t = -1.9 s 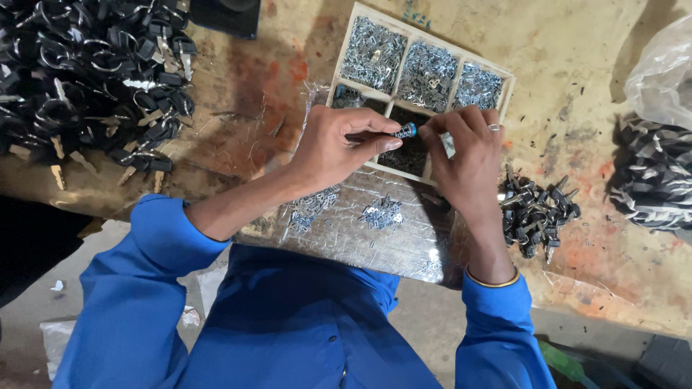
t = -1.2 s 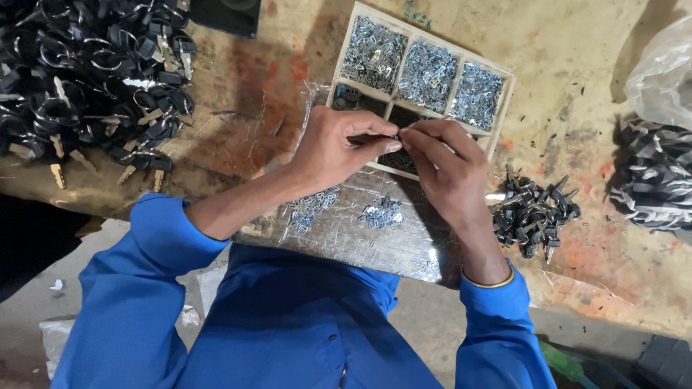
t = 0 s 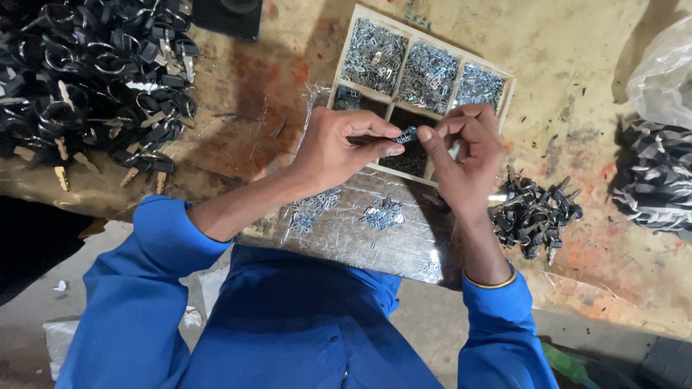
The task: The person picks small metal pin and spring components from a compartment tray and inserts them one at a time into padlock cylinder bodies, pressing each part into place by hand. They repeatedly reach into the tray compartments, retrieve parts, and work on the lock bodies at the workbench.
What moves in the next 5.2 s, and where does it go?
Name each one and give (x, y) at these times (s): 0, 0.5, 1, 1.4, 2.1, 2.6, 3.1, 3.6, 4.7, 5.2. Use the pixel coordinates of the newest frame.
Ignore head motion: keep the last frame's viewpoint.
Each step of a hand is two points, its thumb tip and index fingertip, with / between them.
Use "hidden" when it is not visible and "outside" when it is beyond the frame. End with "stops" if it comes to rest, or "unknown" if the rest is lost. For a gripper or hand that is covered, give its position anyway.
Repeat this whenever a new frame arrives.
right hand: (423, 129)/(436, 133) (410, 136)/(411, 132) (410, 139)/(410, 128) (414, 143)/(422, 137) (412, 133)/(414, 130) (417, 139)/(410, 136) (415, 138)/(409, 132) (425, 133)/(422, 120) (421, 133)/(415, 130) (415, 138)/(411, 131)

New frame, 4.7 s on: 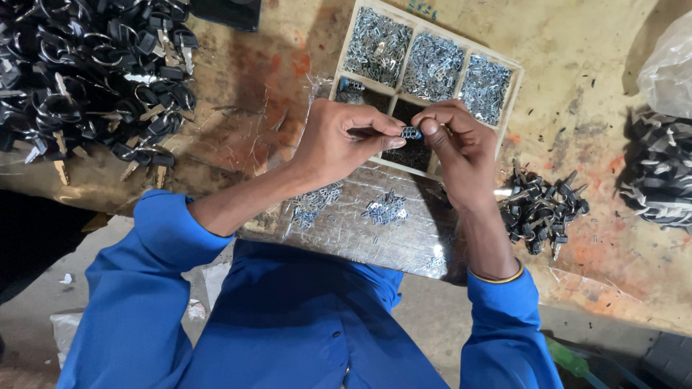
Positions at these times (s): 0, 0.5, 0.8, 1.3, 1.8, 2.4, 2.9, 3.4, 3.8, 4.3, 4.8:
blue-capped metal lock cylinder: (410, 133) (408, 135) (406, 134) (407, 134) (403, 132) (409, 135) (405, 128) (342, 199) (319, 244) (354, 253) (353, 257)
left hand: (397, 141)/(398, 128) (398, 142)/(399, 131) (396, 140)/(396, 129) (395, 142)/(397, 131) (396, 140)/(396, 127) (397, 140)/(399, 128) (396, 134)/(395, 123) (331, 207)/(328, 193) (311, 255)/(310, 239) (343, 265)/(346, 252) (345, 267)/(348, 253)
right hand: (425, 126)/(419, 122) (419, 131)/(415, 124) (417, 141)/(409, 121) (416, 139)/(413, 120) (417, 137)/(412, 126) (421, 129)/(421, 120) (458, 207)/(464, 201) (357, 253)/(369, 235) (356, 276)/(342, 260) (368, 263)/(377, 258) (363, 261)/(382, 255)

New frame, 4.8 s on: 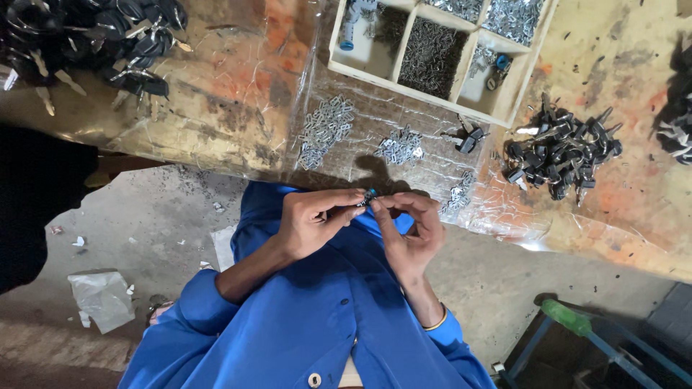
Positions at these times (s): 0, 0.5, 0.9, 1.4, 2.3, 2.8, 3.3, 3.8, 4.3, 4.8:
blue-capped metal lock cylinder: (365, 199) (364, 201) (357, 198) (357, 196) (363, 191) (368, 192) (342, 183) (328, 178) (356, 189) (364, 191)
left hand: (357, 210)/(360, 195) (355, 214)/(354, 199) (349, 212)/(349, 193) (349, 210)/(349, 191) (359, 206)/(359, 190) (357, 207)/(358, 188) (334, 197)/(332, 181) (321, 194)/(318, 179) (349, 203)/(348, 187) (357, 206)/(358, 190)
right hand: (376, 203)/(397, 195) (444, 201)/(459, 195) (412, 218)/(440, 199) (408, 220)/(417, 211) (386, 196)/(391, 191) (377, 198)/(387, 194) (372, 177)/(365, 157) (337, 183)/(357, 133) (369, 222)/(370, 216) (377, 201)/(383, 180)

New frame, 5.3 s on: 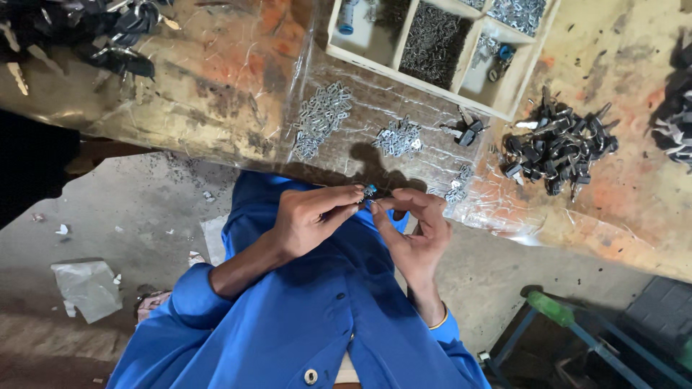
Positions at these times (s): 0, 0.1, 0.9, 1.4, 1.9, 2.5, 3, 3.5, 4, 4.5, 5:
blue-capped metal lock cylinder: (367, 194) (368, 195) (350, 183) (353, 180) (293, 164) (336, 178) (347, 182) (352, 192) (347, 185) (351, 186) (364, 206)
left hand: (356, 208)/(358, 192) (357, 207)/(359, 192) (341, 200)/(339, 184) (344, 193)/(344, 177) (287, 182)/(283, 168) (328, 193)/(326, 179) (340, 194)/(339, 177) (336, 207)/(341, 197) (340, 198)/(336, 183) (337, 199)/(341, 189) (361, 213)/(368, 199)
right hand: (374, 207)/(399, 191) (374, 206)/(399, 190) (412, 214)/(414, 212) (359, 191)/(371, 183) (318, 189)/(323, 157) (381, 177)/(391, 177) (358, 193)/(381, 166) (355, 210)/(358, 200) (371, 203)/(378, 200) (353, 200)/(374, 172) (435, 154)/(452, 138)

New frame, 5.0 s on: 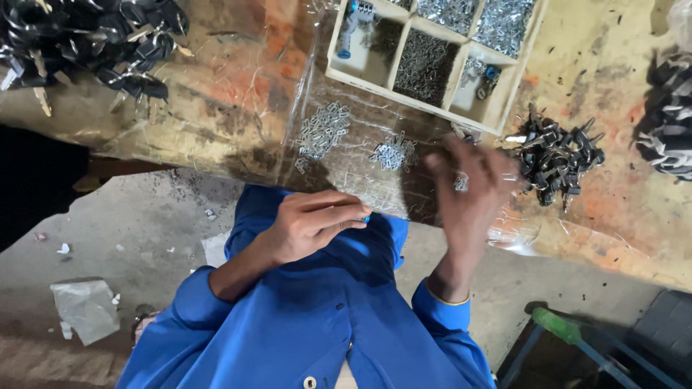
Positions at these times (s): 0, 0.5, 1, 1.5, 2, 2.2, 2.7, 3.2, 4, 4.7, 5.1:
blue-capped metal lock cylinder: (363, 217) (357, 203) (358, 209) hidden hidden hidden hidden hidden hidden hidden hidden
blue-capped metal lock cylinder: (346, 42) (346, 42) (346, 42) (346, 42) (346, 42) (346, 42) (354, 46) (362, 50) (418, 57) (425, 44) (425, 44)
black-headed key set: (466, 136) (416, 206) (381, 213) hidden hidden hidden hidden hidden hidden hidden hidden
black-headed key set: hidden hidden hidden hidden hidden hidden (557, 195) (561, 204) (470, 146) (463, 140) (463, 140)
left hand: (360, 224)/(366, 211) (354, 206)/(356, 193) (355, 218)/(357, 205) (349, 256)/(354, 239) (346, 143)/(343, 130) (346, 69)/(333, 57) (352, 55)/(332, 45) (360, 60)/(349, 49) (416, 68)/(423, 48) (415, 59)/(422, 32) (416, 59)/(424, 38)
right hand: (429, 167)/(445, 153) (416, 213)/(423, 201) (368, 219)/(376, 205) (470, 169)/(475, 160) (512, 177)/(533, 160) (530, 177)/(538, 175) (539, 183)/(556, 179) (546, 187)/(553, 182) (461, 154)/(475, 138) (442, 62)/(449, 55) (446, 50)/(446, 38)

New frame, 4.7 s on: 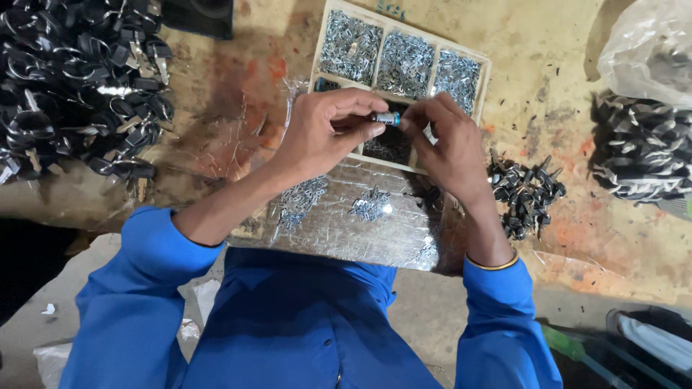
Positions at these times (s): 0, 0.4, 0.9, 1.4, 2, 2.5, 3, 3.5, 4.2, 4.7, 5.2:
blue-capped metal lock cylinder: (387, 118) (387, 117) (385, 121) (384, 127) (382, 122) (387, 122) (379, 126) (386, 121) (382, 131) (387, 121) (388, 122)
left hand: (380, 129)/(384, 106) (380, 130)/(386, 112) (381, 134)/(382, 115) (382, 137)/(384, 119) (379, 134)/(380, 119) (380, 136)/(381, 120) (381, 136)/(380, 121) (380, 135)/(381, 118) (382, 140)/(380, 125) (380, 134)/(380, 118) (381, 134)/(380, 118)
right hand: (405, 126)/(411, 120) (407, 118)/(406, 109) (402, 125)/(400, 116) (396, 126)/(394, 119) (395, 125)/(394, 115) (407, 117)/(406, 112) (393, 132)/(392, 123) (406, 118)/(411, 116) (395, 123)/(394, 122) (396, 138)/(401, 125) (406, 122)/(410, 113)

